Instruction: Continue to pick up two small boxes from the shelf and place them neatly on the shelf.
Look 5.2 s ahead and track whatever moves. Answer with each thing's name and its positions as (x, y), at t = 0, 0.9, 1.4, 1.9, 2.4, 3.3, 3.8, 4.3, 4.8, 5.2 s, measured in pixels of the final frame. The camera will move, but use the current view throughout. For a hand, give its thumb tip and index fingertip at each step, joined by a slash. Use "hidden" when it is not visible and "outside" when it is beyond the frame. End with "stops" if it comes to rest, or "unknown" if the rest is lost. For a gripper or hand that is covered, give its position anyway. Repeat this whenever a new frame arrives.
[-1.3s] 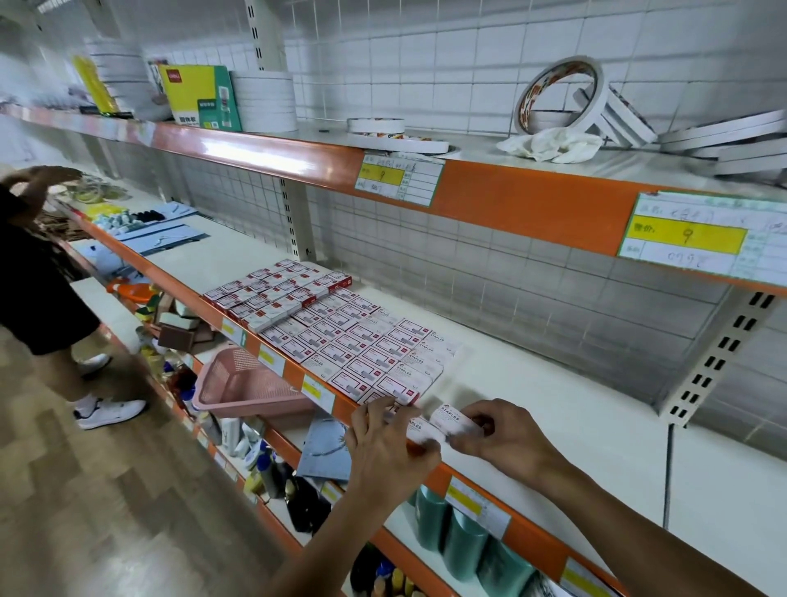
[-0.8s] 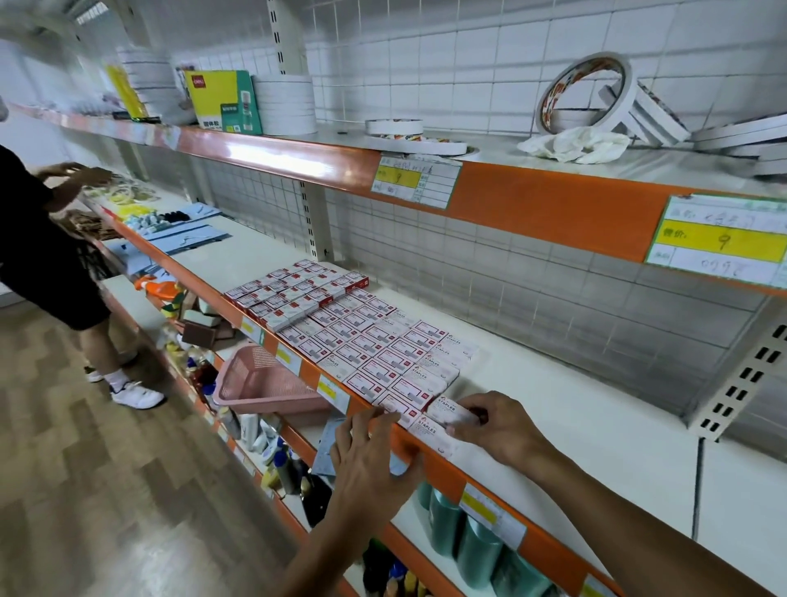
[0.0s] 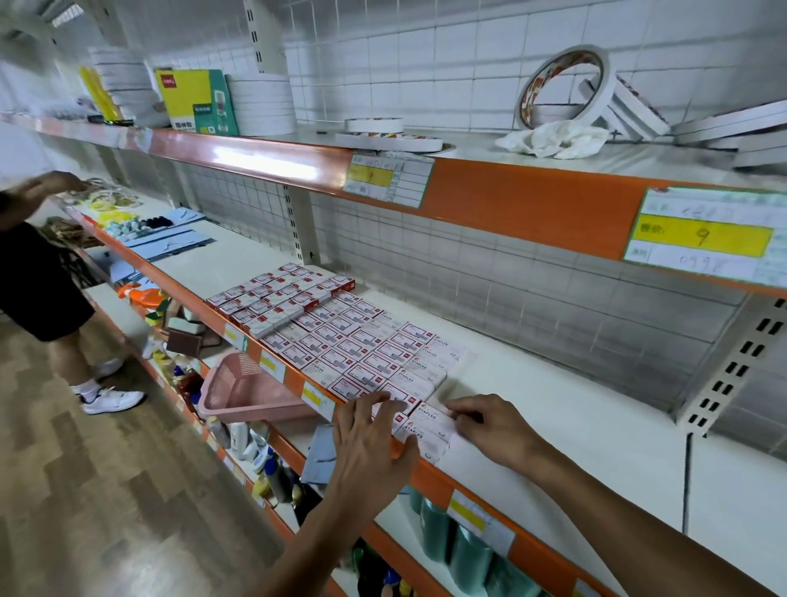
red and white staples box: hidden outside outside outside outside outside outside outside (687, 522) (532, 489)
white staples box: hidden outside outside outside outside outside outside outside outside (622, 515)
left hand: (410, 439)/(403, 409) (718, 569)/(727, 545) outside outside outside outside outside outside (703, 558)/(711, 514) (525, 521)/(544, 482)
right hand: (462, 418)/(447, 416) outside outside outside outside outside outside outside outside (635, 553)/(639, 523)

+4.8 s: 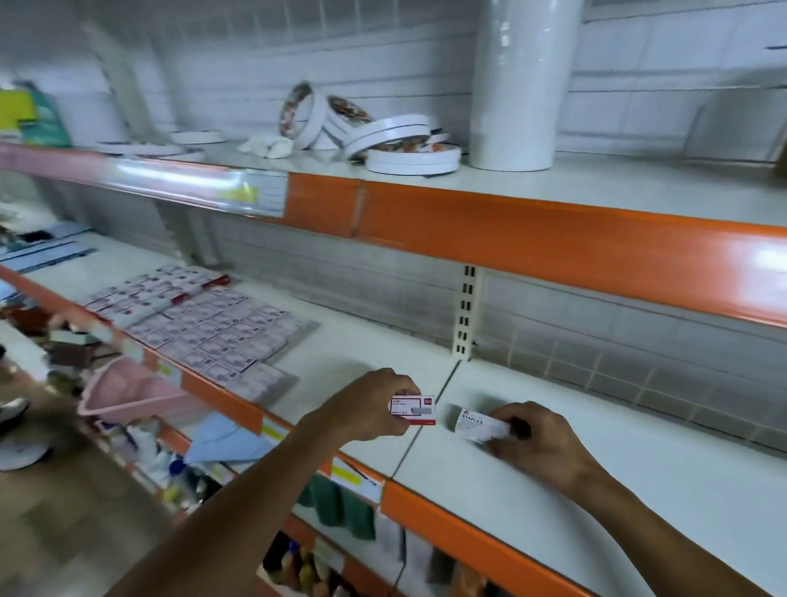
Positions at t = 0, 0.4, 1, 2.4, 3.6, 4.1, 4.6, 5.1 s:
red and white staples box: (413, 409) (305, 401) (251, 372) (297, 340) (296, 347) (293, 348) (282, 343) (278, 343)
white staples box: (481, 427) (368, 409) (306, 362) (284, 362) stops
left hand: (406, 424)/(419, 397) (287, 419)/(307, 392) (235, 381)/(255, 359) (286, 342)/(306, 326) (282, 344)/(302, 331) (277, 346)/(298, 333) (252, 346)/(272, 336) (200, 349)/(220, 338)
right hand: (485, 448)/(489, 430) (365, 429)/(371, 410) (297, 377)/(303, 362) (298, 355)/(316, 340) (311, 350)/(308, 345) (310, 354)/(308, 345) (301, 352)/(300, 350) (282, 357)/(290, 342)

